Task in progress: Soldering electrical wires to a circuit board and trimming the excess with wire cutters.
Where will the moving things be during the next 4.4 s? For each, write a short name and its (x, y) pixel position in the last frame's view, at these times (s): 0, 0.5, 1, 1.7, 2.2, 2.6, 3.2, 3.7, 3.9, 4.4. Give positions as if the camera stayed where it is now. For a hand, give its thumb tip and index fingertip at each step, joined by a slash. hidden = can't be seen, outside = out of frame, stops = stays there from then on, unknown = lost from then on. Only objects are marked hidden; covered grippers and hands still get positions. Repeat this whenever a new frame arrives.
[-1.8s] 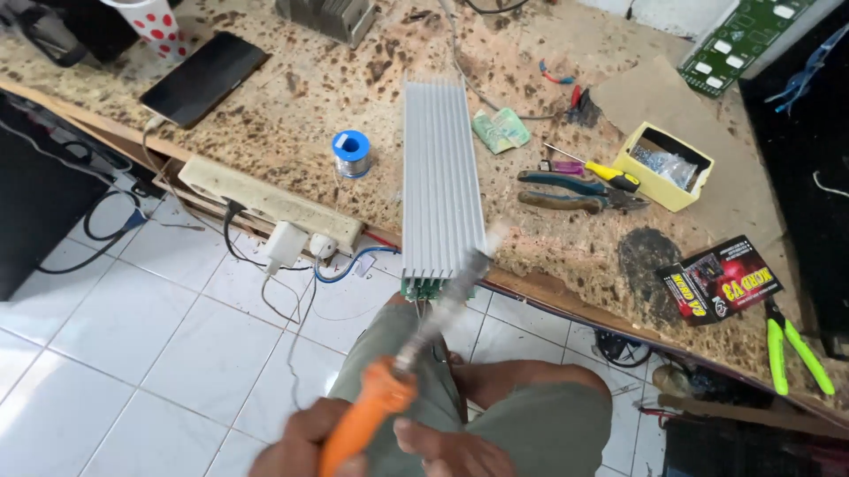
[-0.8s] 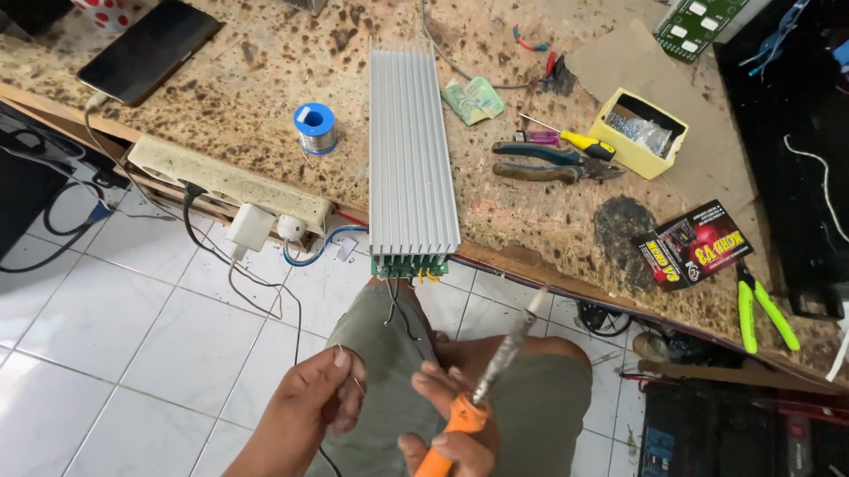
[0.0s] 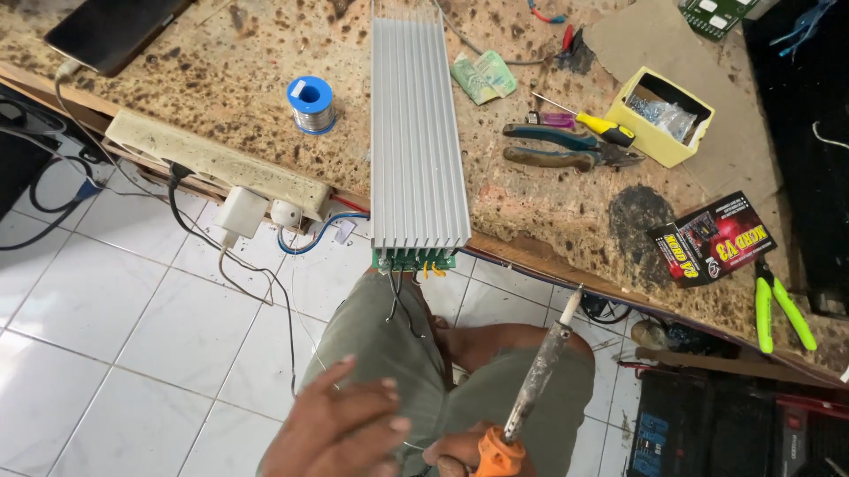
orange-handled soldering iron: (507, 440) (614, 446) (588, 419) (571, 408) (570, 407) (558, 400) (557, 403) (581, 413) (584, 415) (572, 409)
thin strand of solder wire: (338, 387) (387, 337) (386, 302) (383, 304) (391, 302) (395, 300) (397, 299) (396, 301) (390, 303) (392, 310)
left hand: (388, 450)/(397, 426) (382, 344)/(383, 337) (383, 310)/(385, 301) (384, 308)/(387, 303) (390, 306)/(394, 301) (395, 305)/(400, 301) (395, 303)/(402, 298) (398, 304)/(404, 296) (391, 307)/(396, 296) (402, 310)/(398, 315)
right hand: (438, 441)/(435, 451) (598, 451)/(602, 437) (627, 440)/(629, 430) (589, 417)/(602, 414) (590, 420)/(608, 412) (570, 415)/(596, 403) (566, 411)/(583, 409) (627, 444)/(633, 441) (632, 443)/(646, 442) (602, 419)/(601, 425)

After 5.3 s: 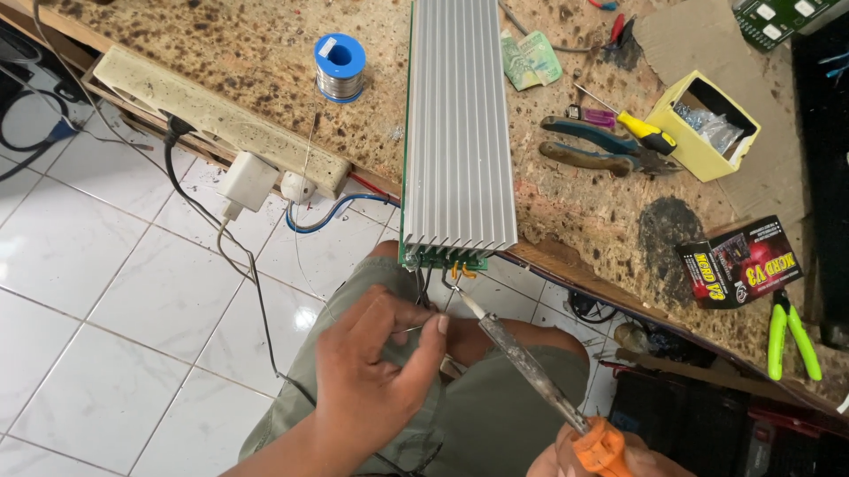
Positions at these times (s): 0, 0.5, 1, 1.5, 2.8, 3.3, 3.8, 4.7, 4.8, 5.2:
orange-handled soldering iron: (588, 431) (626, 463) (616, 469) (617, 464) (523, 251) (558, 267) (587, 280) (515, 257) (511, 257) (505, 259)
left hand: (440, 320)/(427, 331) (412, 311)/(414, 308) (426, 284)/(439, 298) (441, 290)/(442, 287) (413, 296)/(371, 285) unknown
right hand: (624, 420)/(628, 431) outside outside (652, 475)/outside (472, 298)/(501, 284) unknown

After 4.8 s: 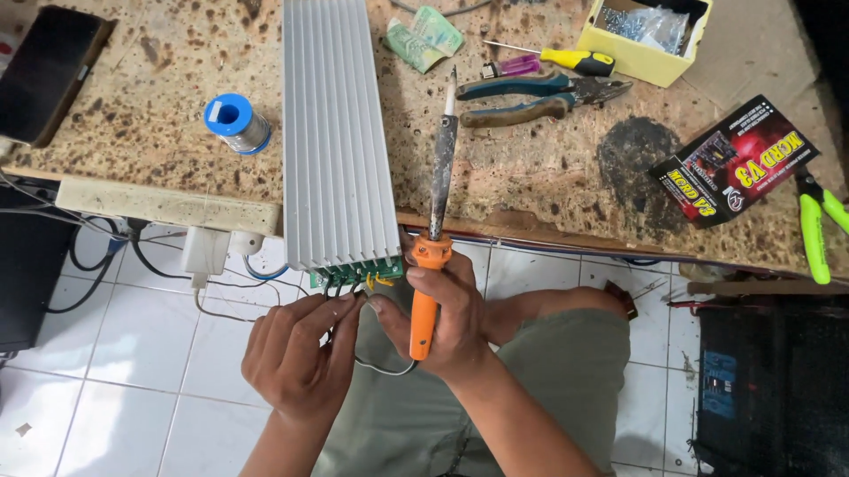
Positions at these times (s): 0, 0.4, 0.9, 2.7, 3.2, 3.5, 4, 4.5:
orange-handled soldering iron: (434, 240) (432, 243) (439, 240) (527, 406) (457, 409) (442, 403) (438, 397) (452, 400)
left hand: (355, 295)/(346, 305) (348, 290)/(326, 309) (316, 298)/(332, 301) (353, 289)/(343, 296) stops
right hand: (382, 300)/(419, 273) (377, 295)/(413, 274) (379, 293)/(416, 272) (552, 443)/(529, 397) (484, 465)/(467, 447) (467, 473)/(456, 443) (468, 453)/(447, 433) (486, 461)/(459, 431)

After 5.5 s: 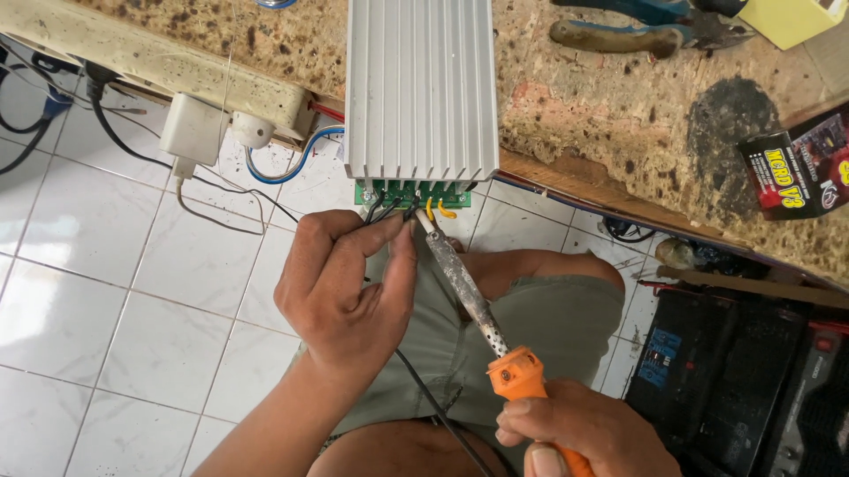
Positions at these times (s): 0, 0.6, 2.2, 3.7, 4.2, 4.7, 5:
orange-handled soldering iron: (507, 358) (500, 358) (598, 376) (112, 120) outside outside outside
left hand: (402, 215)/(393, 223) (398, 216)/(394, 227) (395, 237)/(396, 234) (135, 245)/(144, 219) outside outside (403, 265)/(358, 260)
right hand: (540, 442)/(513, 396) (530, 444)/(503, 401) (613, 403)/(568, 399) (305, 392)/(289, 359) unknown

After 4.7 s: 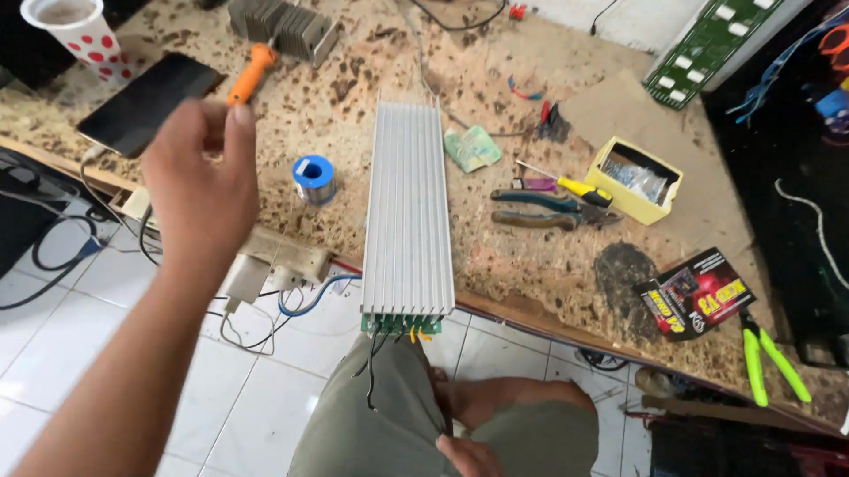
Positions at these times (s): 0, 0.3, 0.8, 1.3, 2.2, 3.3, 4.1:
circuit board with long silver heatsink: (409, 212) (409, 212) (409, 212) (407, 234) (442, 166) outside outside
left hand: (237, 110)/(243, 137) (393, 366)/(362, 362) (361, 353)/(375, 362) (357, 363)/(351, 317) (375, 271)/(389, 231) outside outside
right hand: (441, 473)/(438, 437) (438, 428)/(423, 405) (395, 373)/(379, 365) (410, 353)/(426, 326) (466, 261)/(465, 240) outside outside

